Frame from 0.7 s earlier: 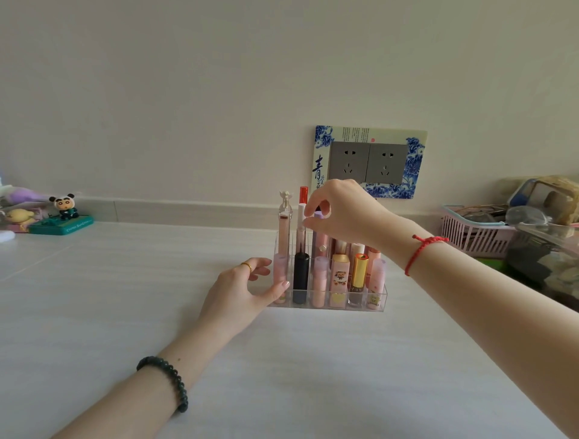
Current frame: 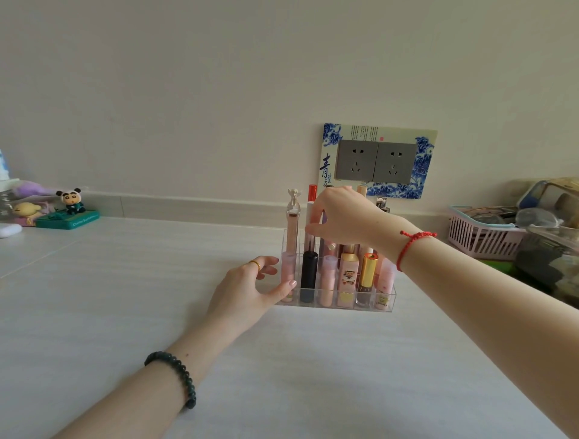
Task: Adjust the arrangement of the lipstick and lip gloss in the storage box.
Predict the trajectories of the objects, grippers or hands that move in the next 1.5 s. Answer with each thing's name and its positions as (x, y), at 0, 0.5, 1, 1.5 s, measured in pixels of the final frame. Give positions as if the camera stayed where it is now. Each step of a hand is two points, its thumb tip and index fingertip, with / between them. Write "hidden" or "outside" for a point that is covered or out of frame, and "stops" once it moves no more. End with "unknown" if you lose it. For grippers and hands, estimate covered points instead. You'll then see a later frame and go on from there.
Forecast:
right hand: (305, 220)/(312, 218) (305, 220)/(313, 217) (306, 219)/(314, 218) (335, 211)/(335, 213)

